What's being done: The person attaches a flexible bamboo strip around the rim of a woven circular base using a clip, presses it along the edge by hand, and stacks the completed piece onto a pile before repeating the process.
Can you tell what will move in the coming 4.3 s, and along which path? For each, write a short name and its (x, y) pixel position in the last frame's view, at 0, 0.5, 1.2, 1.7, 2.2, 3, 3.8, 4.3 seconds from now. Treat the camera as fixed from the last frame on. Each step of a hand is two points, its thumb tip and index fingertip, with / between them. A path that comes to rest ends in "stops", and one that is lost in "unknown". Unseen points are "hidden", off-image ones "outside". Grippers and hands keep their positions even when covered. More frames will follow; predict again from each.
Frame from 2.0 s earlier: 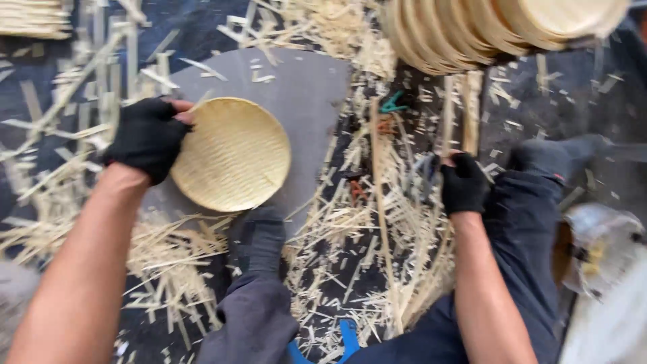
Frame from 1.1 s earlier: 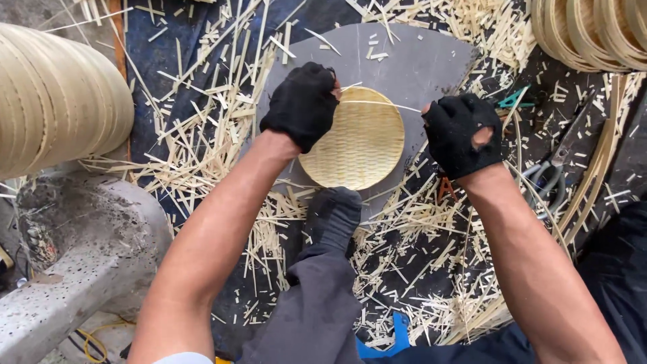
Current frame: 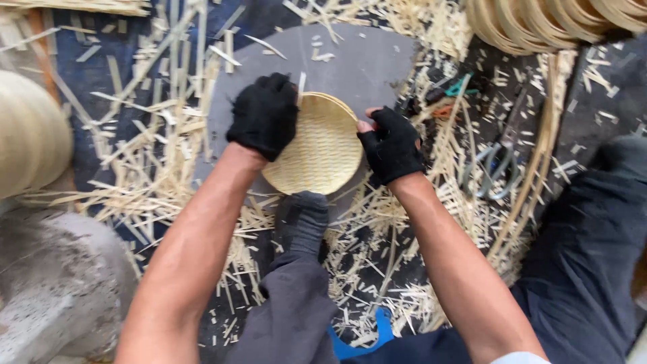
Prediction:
round woven bamboo base: (311, 145) (312, 141) (310, 143) (307, 146) (305, 151) (300, 153) (304, 156) (298, 152)
flexible bamboo strip: (352, 113) (377, 132) (366, 125) (339, 102) (310, 100) (302, 102) (313, 102) (327, 110)
black binder clip: hidden hidden (421, 165) (381, 129) (337, 88) (321, 100) hidden hidden
right hand: (365, 125)/(375, 113) (441, 172)/(446, 161) (423, 163)/(427, 153) (343, 89)/(360, 93) (323, 104)/(328, 82) (313, 102)/(305, 99) (331, 104)/(327, 100) (348, 135)/(356, 110)

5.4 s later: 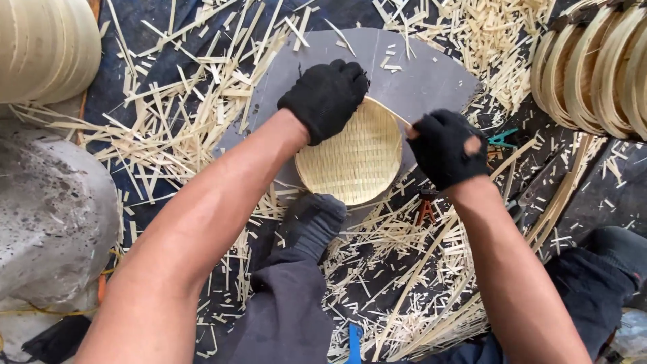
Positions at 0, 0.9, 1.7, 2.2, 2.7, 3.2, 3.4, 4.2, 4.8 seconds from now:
flexible bamboo strip: (392, 113) (364, 100) (392, 117) (365, 94) (396, 114) (382, 103) (366, 109) (382, 117) (362, 108)
black binder clip: hidden (291, 179) (300, 175) (361, 198) (369, 201) (382, 190) (404, 182) hidden hidden
left hand: (352, 101)/(356, 86) (347, 100)/(355, 82) (351, 92)/(362, 80) (351, 105)/(340, 88) (348, 107)/(354, 93) (343, 108)/(344, 97) (336, 129)/(327, 113) (343, 108)/(352, 93) (345, 111)/(353, 96)
right hand: (408, 132)/(412, 131) (373, 108)/(379, 107) (391, 139)/(394, 138) (388, 101)/(394, 101) (415, 134)/(422, 135) (401, 127)/(402, 131) (389, 121)/(389, 118) (387, 137)/(392, 133) (374, 115)/(373, 111)

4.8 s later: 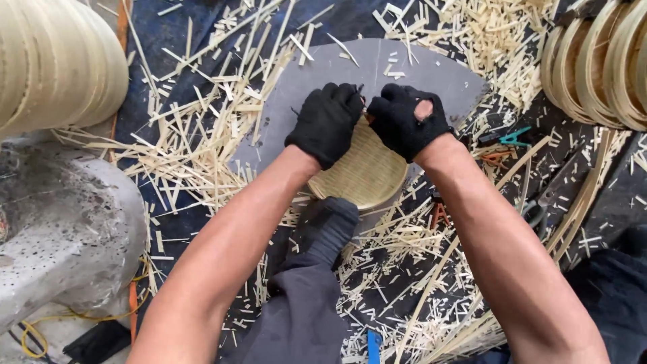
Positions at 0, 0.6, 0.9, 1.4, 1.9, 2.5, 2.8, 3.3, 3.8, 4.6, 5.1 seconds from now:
round woven bamboo base: (358, 162) (353, 156) (352, 154) (349, 155) (349, 158) (350, 156) (362, 160) (353, 157) (359, 157) (359, 147) (360, 155)
flexible bamboo strip: (365, 114) (375, 111) (379, 109) (373, 108) (377, 113) (372, 110) (369, 114) (364, 109) (364, 112) (365, 108) (362, 115)
black binder clip: hidden (395, 122) (401, 131) (397, 130) (393, 129) (382, 109) (391, 121) (387, 121) (386, 142) (384, 181) (380, 197)
left hand: (349, 118)/(355, 103) (344, 112)/(349, 97) (345, 113)/(351, 96) (353, 116)/(357, 110) (353, 117)/(359, 110) (349, 117)/(360, 108) (328, 146)/(340, 113) (312, 171)/(319, 108) (333, 120)/(342, 113) (331, 126)/(337, 111) (346, 126)/(346, 114)
right hand: (377, 120)/(376, 116) (389, 130)/(396, 128) (392, 135)/(401, 135) (389, 131)/(382, 108) (392, 136)/(399, 121) (392, 128)/(401, 101) (402, 185)/(412, 142) (382, 194)/(396, 157) (401, 122)/(392, 110) (392, 117)/(395, 95) (379, 112)/(378, 111)

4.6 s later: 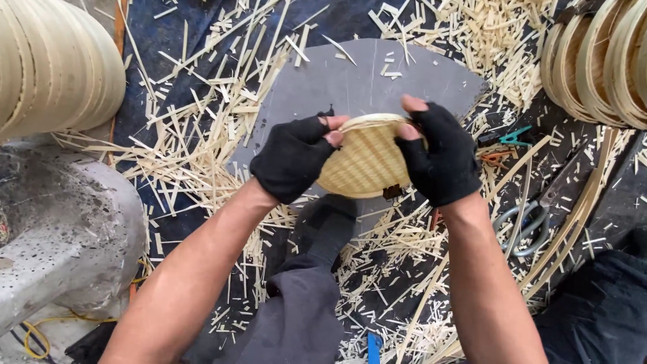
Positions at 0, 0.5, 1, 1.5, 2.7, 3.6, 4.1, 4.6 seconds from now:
round woven bamboo base: (367, 157) (369, 165) (346, 162) (359, 162) (361, 174) (375, 188) (379, 184) (380, 175)
flexible bamboo strip: (372, 118) (369, 125) (365, 128) (366, 127) (362, 145) (373, 163) (373, 159) (374, 145)
black binder clip: (392, 191) (389, 206) (299, 193) hidden hidden (379, 173) (391, 168) (403, 155)
left hand: (339, 137)/(345, 122) (354, 137)/(354, 125) (338, 122)/(344, 111) (348, 131)/(349, 116) (353, 155)/(352, 136) (360, 169)/(375, 154) (364, 165)/(374, 154) (347, 155)/(351, 140)
right hand: (399, 127)/(403, 106) (386, 123)/(386, 121) (397, 137)/(393, 117) (395, 137)/(386, 128) (373, 145)/(374, 134) (398, 175)/(388, 160) (407, 169)/(394, 153) (418, 161)/(406, 147)

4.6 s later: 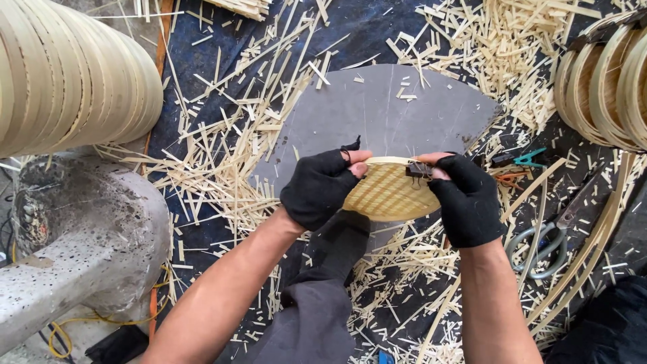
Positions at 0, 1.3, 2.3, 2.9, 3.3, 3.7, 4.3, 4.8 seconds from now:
round woven bamboo base: (394, 189) (398, 183) (387, 192) (394, 186) (387, 175) (387, 174) (453, 181) outside
flexible bamboo strip: (389, 160) (385, 140) (388, 167) (395, 153) (390, 130) (391, 129) (494, 142) outside
black binder clip: (418, 170) hidden hidden (434, 212) (423, 208) hidden hidden hidden
left hand: (363, 169)/(366, 154) (362, 157)/(366, 147) (371, 182)/(376, 161) (352, 171)/(357, 157) (340, 163)/(347, 152) (346, 161)/(352, 153) (393, 168)/(396, 129) (383, 159)/(381, 123)
right hand: (432, 177)/(420, 162) (411, 143)/(406, 134) (416, 176)/(409, 163) (446, 172)/(441, 158) (429, 189)/(433, 172) (412, 204)/(428, 178) (507, 229)/(534, 208) outside

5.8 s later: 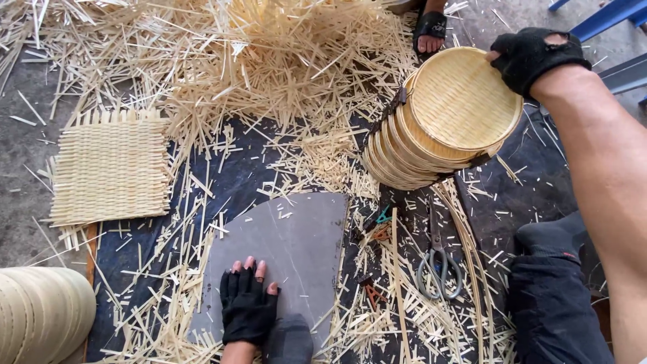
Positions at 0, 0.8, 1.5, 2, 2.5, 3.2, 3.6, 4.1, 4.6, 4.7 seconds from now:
round woven bamboo base: (466, 99) (438, 122) hidden hidden hidden hidden hidden hidden hidden hidden
round woven bamboo base: hidden hidden outside outside outside (246, 279) (266, 261) (271, 257) (268, 258) (265, 256)
flexible bamboo strip: (443, 54) (433, 147) hidden hidden hidden hidden hidden hidden hidden hidden
black binder clip: (480, 160) (467, 155) hidden hidden hidden hidden hidden hidden hidden hidden
flexible bamboo strip: (398, 293) (398, 293) (388, 300) (360, 289) (367, 277) (379, 311) (382, 317) (377, 337) stops
flexible bamboo strip: (437, 273) (437, 273) (437, 273) (437, 273) (437, 273) (437, 273) (437, 273) (437, 273) (448, 282) (450, 282)
left hand: (273, 284)/(261, 261) (272, 295)/(259, 272) (254, 303)/(236, 282) outside outside (189, 279)/(192, 265) (225, 255)/(223, 250) (241, 236)/(244, 235) (236, 241)/(241, 237) (235, 239)/(240, 235)
right hand: (499, 59)/(494, 54) (409, 290)/(417, 290) (367, 282)/(366, 279) (347, 287)/(348, 281) (361, 274)/(365, 276) (356, 289)/(356, 288) (363, 295)/(365, 292) (420, 288)/(426, 283) (444, 279)/(447, 278) (444, 280)/(448, 278)

